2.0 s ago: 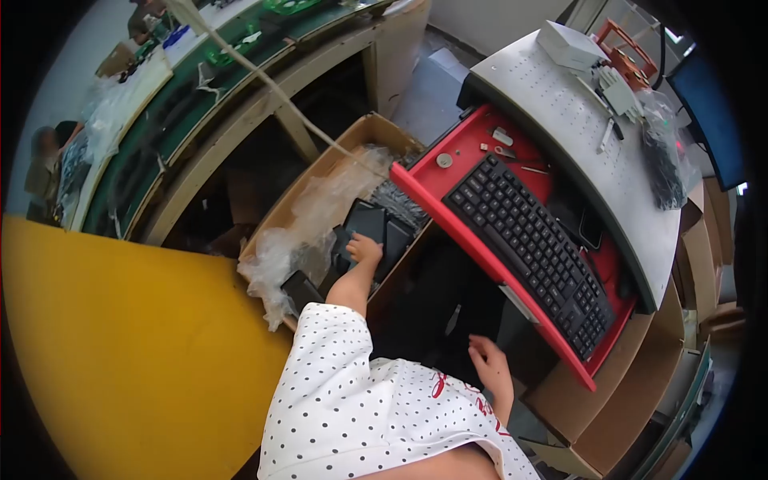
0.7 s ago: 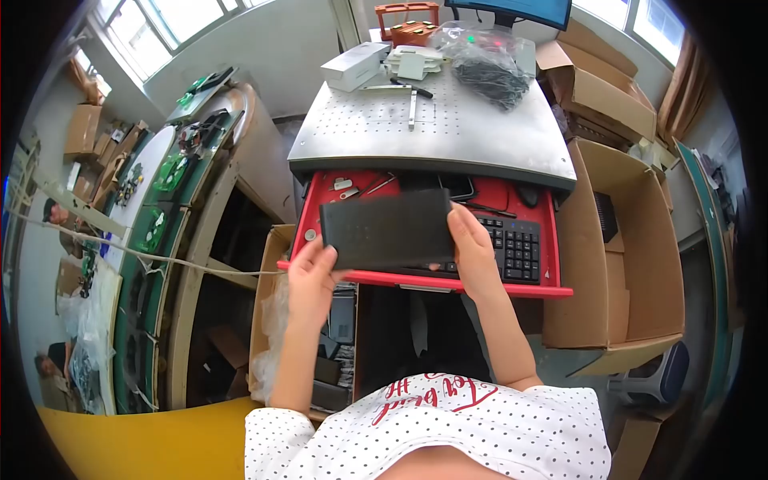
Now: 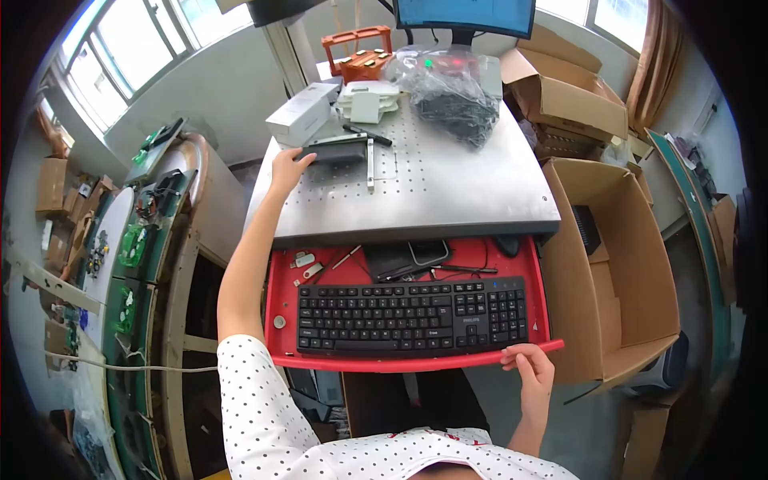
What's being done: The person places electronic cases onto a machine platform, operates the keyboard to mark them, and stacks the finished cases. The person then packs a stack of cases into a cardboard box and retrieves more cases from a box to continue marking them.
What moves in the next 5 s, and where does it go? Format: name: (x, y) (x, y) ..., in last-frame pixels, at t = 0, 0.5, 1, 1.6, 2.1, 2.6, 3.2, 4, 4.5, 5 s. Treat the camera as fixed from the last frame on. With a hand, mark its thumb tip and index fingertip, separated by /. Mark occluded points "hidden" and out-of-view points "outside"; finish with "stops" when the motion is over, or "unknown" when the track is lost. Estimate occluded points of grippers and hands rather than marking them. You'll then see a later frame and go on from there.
left hand: (311, 156)/(297, 148) (326, 176)/(326, 163) (332, 175)/(328, 164) (309, 201)/(313, 193) (293, 401)/(295, 393) (268, 397)/(270, 388) (354, 442)/(355, 445) (344, 443)/(347, 447) (303, 386)/(300, 382) (292, 369)/(286, 370)
right hand: (519, 355)/(510, 351) (517, 352)/(508, 348) (505, 351)/(495, 347) (502, 350)/(493, 346) (351, 304)/(334, 292) (343, 305)/(338, 298) (456, 434)/(449, 436) (475, 353)/(473, 356) (464, 359)/(461, 357) (447, 361)/(447, 348)

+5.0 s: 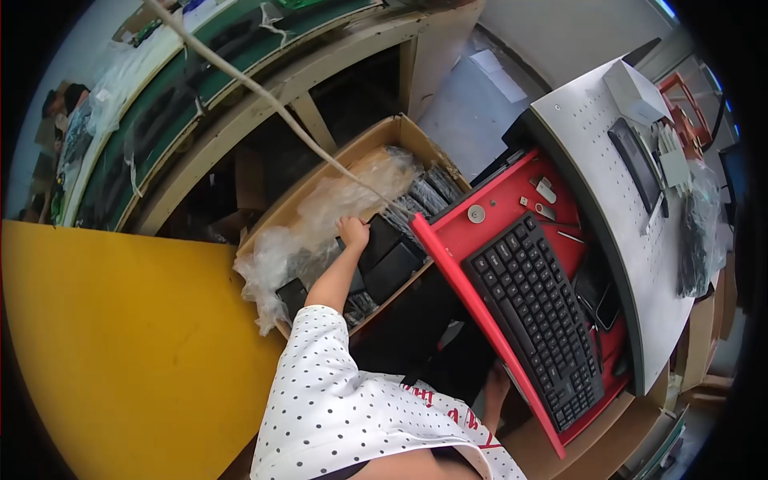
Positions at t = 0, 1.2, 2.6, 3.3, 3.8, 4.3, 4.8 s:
black plastic electronic case: (635, 163) (635, 163) (635, 163) (635, 163) (635, 163) (633, 177) (645, 269)
black plastic electronic case: (377, 239) (590, 473) (567, 440) (567, 388) (435, 220) (415, 244) (520, 194)
left hand: (368, 225)/(362, 219) (561, 478)/outside (533, 422)/(572, 386) (521, 372)/(541, 346) (354, 226)/(362, 194) (337, 253)/(342, 214) (457, 186)/(427, 112)
right hand: (492, 370)/(501, 359) outside/(619, 447) (574, 451)/(611, 434) (575, 416)/(578, 406) (656, 262)/(656, 257) (586, 153)/(615, 157) (637, 301)/(652, 290)

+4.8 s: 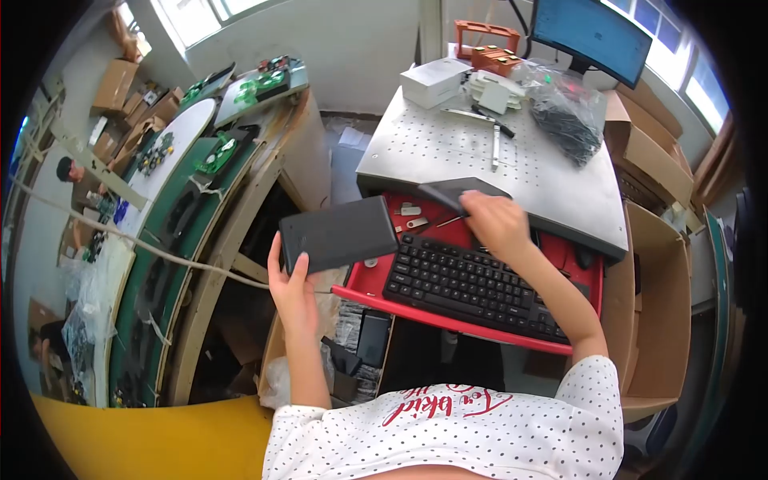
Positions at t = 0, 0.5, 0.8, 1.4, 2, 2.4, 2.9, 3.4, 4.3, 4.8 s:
black plastic electronic case: (464, 194) (579, 180) (593, 194) (588, 181) (572, 181) stops
black plastic electronic case: (338, 235) (451, 133) (461, 136) (462, 131) stops
left hand: (305, 255)/(279, 233) (434, 129)/(419, 114) (447, 140)/(434, 123) (452, 139)/(441, 123) (431, 167)/(441, 158) (386, 321)/(394, 313) (327, 314)/(333, 304) (371, 342)/(378, 340) (374, 352)/(357, 335) (374, 356)/(364, 349)
right hand: (473, 216)/(469, 201) (596, 200)/(600, 185) (609, 214)/(613, 199) (595, 192)/(596, 178) (556, 192)/(558, 180) (460, 263)/(441, 251) (447, 259)/(443, 254) (450, 373)/(432, 367) (459, 361)/(452, 356) (459, 359)/(452, 356)

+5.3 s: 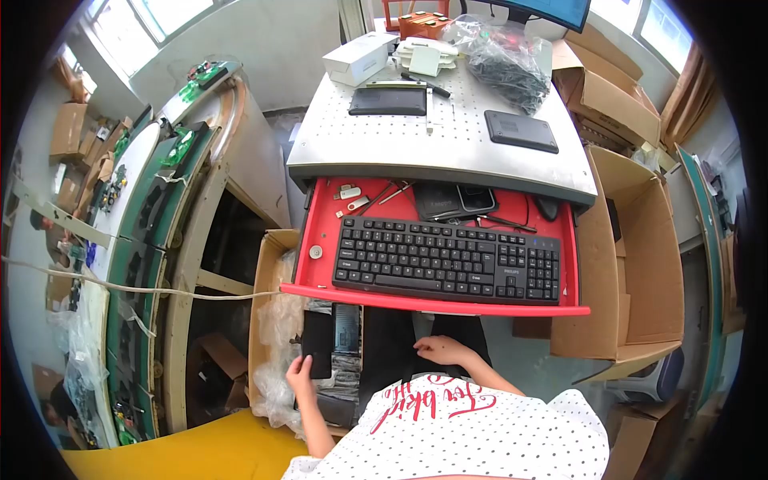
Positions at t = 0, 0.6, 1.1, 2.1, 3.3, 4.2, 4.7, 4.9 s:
black plastic electronic case: (388, 102) (388, 102) (388, 102) (388, 102) (393, 101) (455, 115) (518, 125) (524, 127)
black plastic electronic case: (317, 343) (374, 353) (412, 356) (410, 313) (256, 334) (271, 324) (320, 293) (333, 284)
left hand: (308, 358)/(305, 355) (346, 365)/(345, 355) (357, 334)/(378, 301) (372, 328)/(359, 288) (232, 368)/(230, 346) (246, 354)/(249, 331) (289, 326)/(272, 300) (299, 313)/(279, 285)
right hand: (420, 352)/(417, 346) (430, 364)/(417, 333) (479, 337)/(459, 327) (471, 319)/(455, 308) (341, 123)/(361, 103) (455, 129)/(458, 128) (491, 136)/(507, 131) (499, 145)/(506, 131)

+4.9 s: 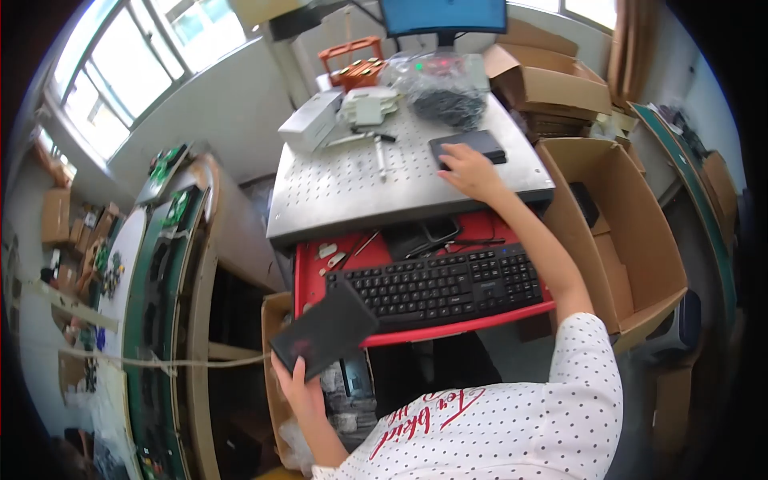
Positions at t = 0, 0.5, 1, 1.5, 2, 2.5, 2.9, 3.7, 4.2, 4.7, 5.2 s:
black plastic electronic case: (324, 331) (314, 178) (343, 155) (348, 157) (348, 156) (346, 154) (340, 158) (255, 198) (339, 158) stops
left hand: (299, 360)/(278, 341) (297, 184)/(272, 168) (332, 171)/(317, 150) (338, 172)/(330, 157) (341, 172)/(334, 158) (325, 150)/(328, 145) (326, 174)/(325, 166) (257, 318)/(260, 314) (334, 172)/(337, 168) (341, 170)/(343, 172) (349, 157)/(354, 148)
right hand: (442, 174)/(447, 159) (450, 361)/(446, 353) (463, 350)/(459, 341) (457, 349)/(455, 341) (459, 340)/(457, 333) (466, 339)/(463, 333) (457, 327)/(451, 322) (388, 303)/(380, 298) (438, 323)/(431, 316) (463, 310)/(457, 301) (457, 306)/(451, 299)

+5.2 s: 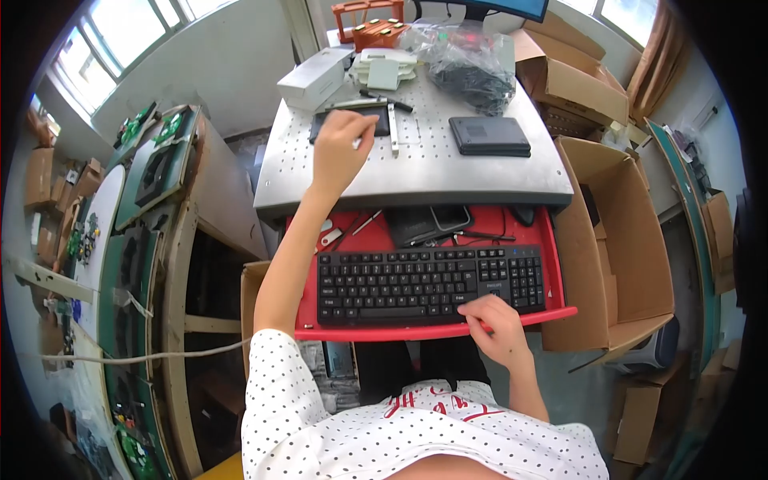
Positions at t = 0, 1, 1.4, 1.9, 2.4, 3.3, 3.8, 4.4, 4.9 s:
black plastic electronic case: hidden hidden hidden hidden hidden (273, 383) (352, 384) (411, 334) (435, 329)
left hand: (367, 129)/(375, 119) outside outside outside (316, 392)/(309, 386) (258, 403)/(258, 400) (343, 427)/(344, 447) (366, 357)/(360, 335) (386, 343)/(375, 316)
right hand: (471, 319)/(468, 311) (370, 278)/(363, 271) (377, 377)/(361, 377) (404, 365)/(395, 369) (425, 335)/(421, 340) (416, 343)/(411, 345) (417, 357)/(386, 343) (449, 350)/(439, 339) (478, 334)/(468, 322)

